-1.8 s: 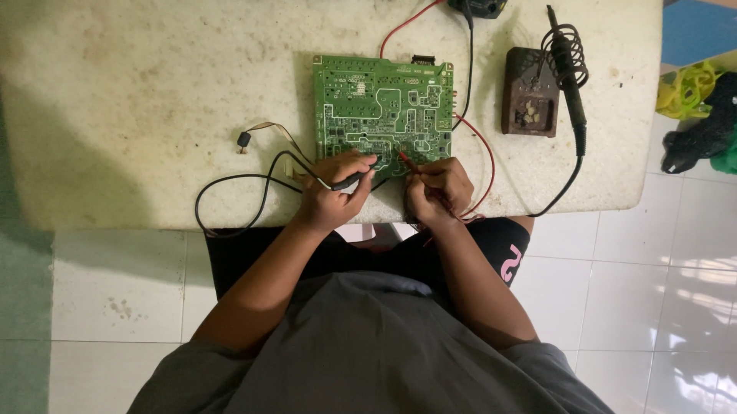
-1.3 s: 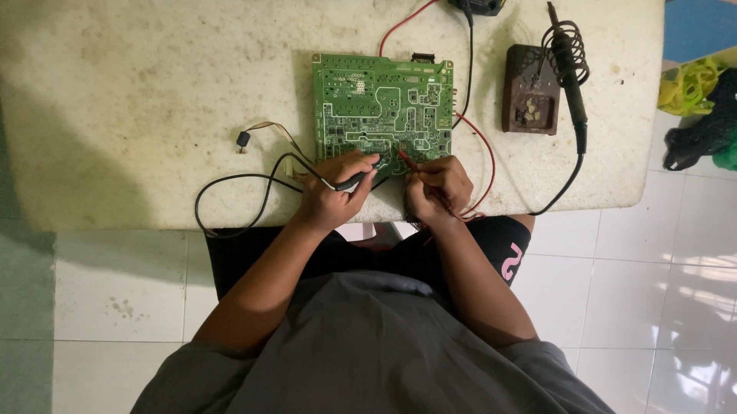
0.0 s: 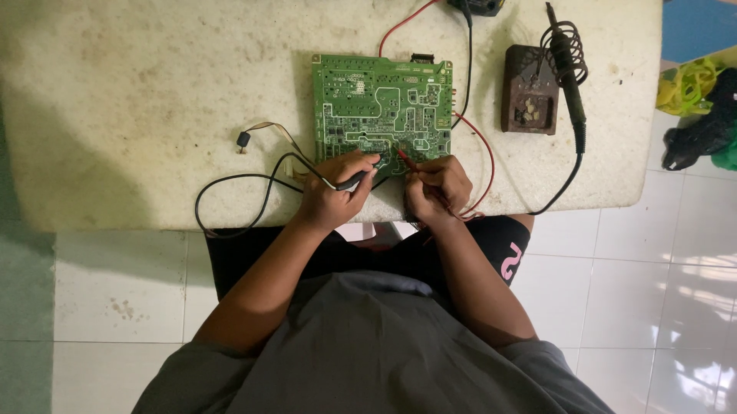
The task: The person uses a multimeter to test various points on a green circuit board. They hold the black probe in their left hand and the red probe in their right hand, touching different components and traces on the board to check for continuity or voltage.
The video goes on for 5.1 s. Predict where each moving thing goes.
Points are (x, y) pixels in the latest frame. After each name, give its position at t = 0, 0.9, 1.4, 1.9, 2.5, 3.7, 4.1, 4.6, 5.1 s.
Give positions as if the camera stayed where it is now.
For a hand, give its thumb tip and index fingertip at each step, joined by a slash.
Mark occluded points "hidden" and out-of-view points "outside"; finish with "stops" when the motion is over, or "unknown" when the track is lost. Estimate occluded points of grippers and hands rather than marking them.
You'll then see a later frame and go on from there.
right hand: (414, 171)/(417, 178) (415, 171)/(420, 179) (416, 171)/(420, 180) (415, 172)/(421, 179) (416, 172)/(422, 179) (423, 177)/(432, 188) stops

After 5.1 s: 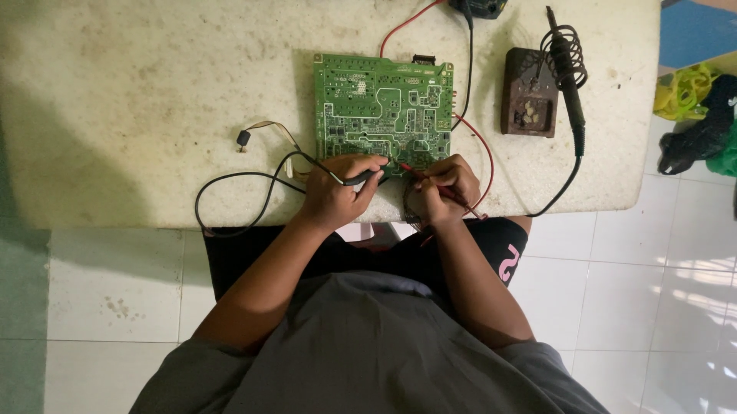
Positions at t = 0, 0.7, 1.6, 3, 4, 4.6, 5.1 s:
black multimeter probe: (363, 176) (362, 176) (362, 176) (303, 173) (297, 161) stops
left hand: (384, 169)/(381, 167) (383, 168)/(380, 167) (384, 169)/(380, 167) (329, 159)/(320, 162) (321, 146)/(314, 150) stops

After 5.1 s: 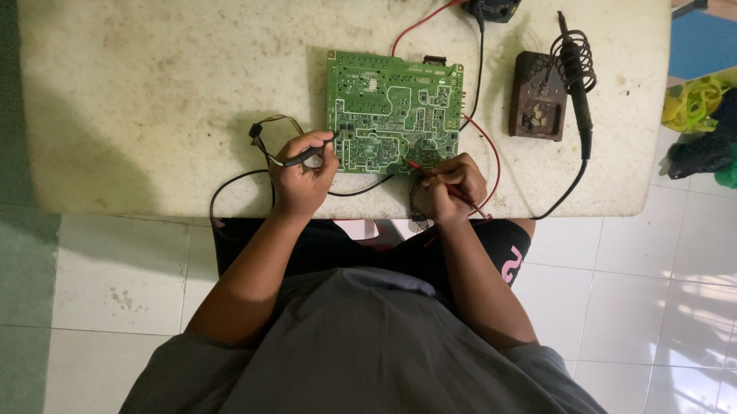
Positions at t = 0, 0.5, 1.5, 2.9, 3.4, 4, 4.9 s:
black multimeter probe: (306, 154) (305, 153) (306, 151) (307, 153) (331, 185) stops
red multimeter probe: (435, 177) (436, 177) (437, 178) (413, 182) stops
left hand: (329, 142)/(322, 146) (328, 141)/(321, 144) (329, 141)/(323, 142) (330, 143)/(323, 148) (354, 172)/(346, 179) (356, 170)/(350, 175) (354, 168)/(351, 173)
right hand: (429, 175)/(439, 186) (430, 176)/(440, 186) (430, 175)/(439, 186) (408, 176)/(415, 191) stops

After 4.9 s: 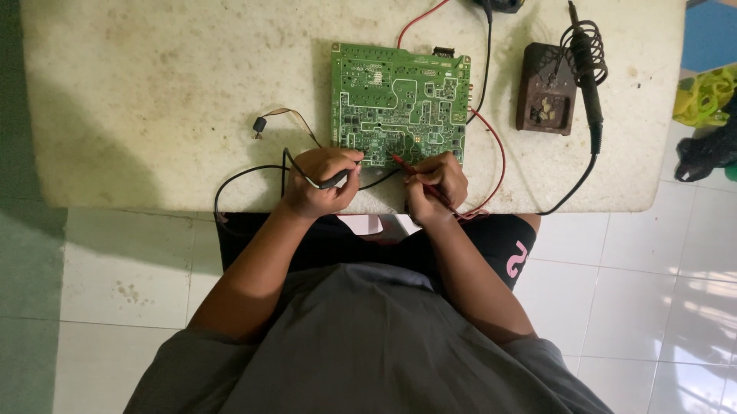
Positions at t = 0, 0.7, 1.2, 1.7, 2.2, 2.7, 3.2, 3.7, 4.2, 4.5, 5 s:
black multimeter probe: (337, 177) (337, 176) (336, 173) (336, 172) (333, 171) (331, 164) stops

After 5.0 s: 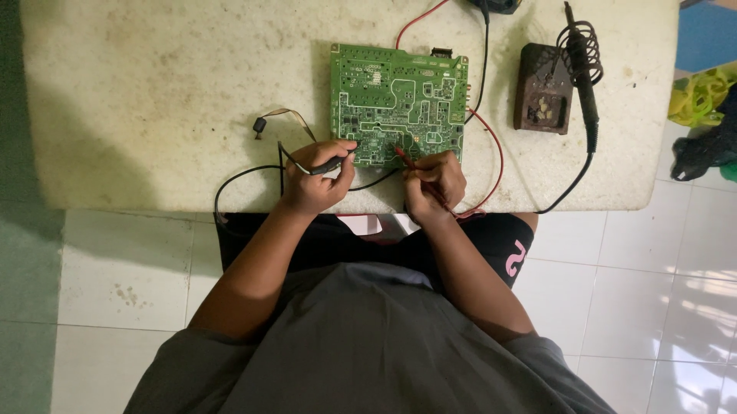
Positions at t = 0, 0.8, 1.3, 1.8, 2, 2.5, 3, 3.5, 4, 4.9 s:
black multimeter probe: (330, 164) (331, 164) (331, 163) (331, 163) (331, 163) (388, 97) (396, 86) stops
red multimeter probe: (417, 171) (434, 163) (465, 102) (462, 102) (461, 103) stops
left hand: (354, 150)/(348, 156) (351, 152)/(347, 157) (352, 151)/(349, 157) (354, 149)/(348, 155) (355, 150)/(349, 156) (402, 96)/(405, 87) (418, 82)/(418, 80) (417, 81)/(415, 78) stops
right hand: (414, 164)/(419, 182) (438, 155)/(438, 171) (461, 99)/(466, 107) (464, 102)/(470, 111) (463, 103)/(469, 111) (458, 102)/(466, 110) (458, 106)/(463, 114) stops

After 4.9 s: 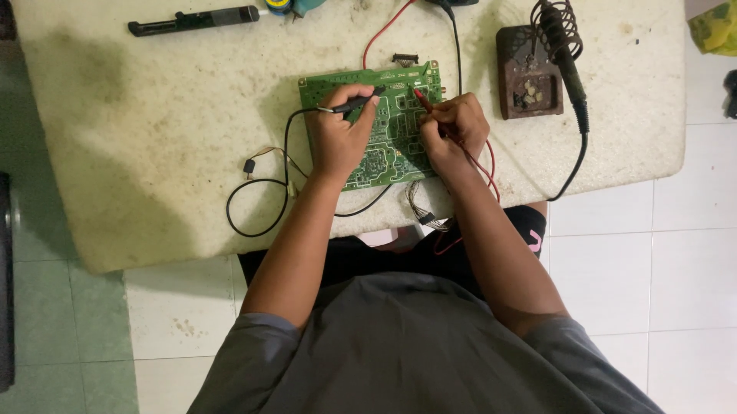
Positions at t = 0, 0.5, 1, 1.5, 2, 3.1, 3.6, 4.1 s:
black multimeter probe: (356, 102) (356, 102) (356, 102) (357, 103) (357, 101) (372, 89) stops
red multimeter probe: (432, 110) (431, 110) (420, 116) stops
left hand: (374, 95)/(371, 93) (374, 96)/(371, 94) (373, 95)/(371, 93) (374, 94)/(371, 93) (375, 95)/(372, 92) (394, 88)/(391, 85) stops
right hand: (428, 111)/(437, 119) (429, 110)/(437, 117) (415, 118)/(417, 122) stops

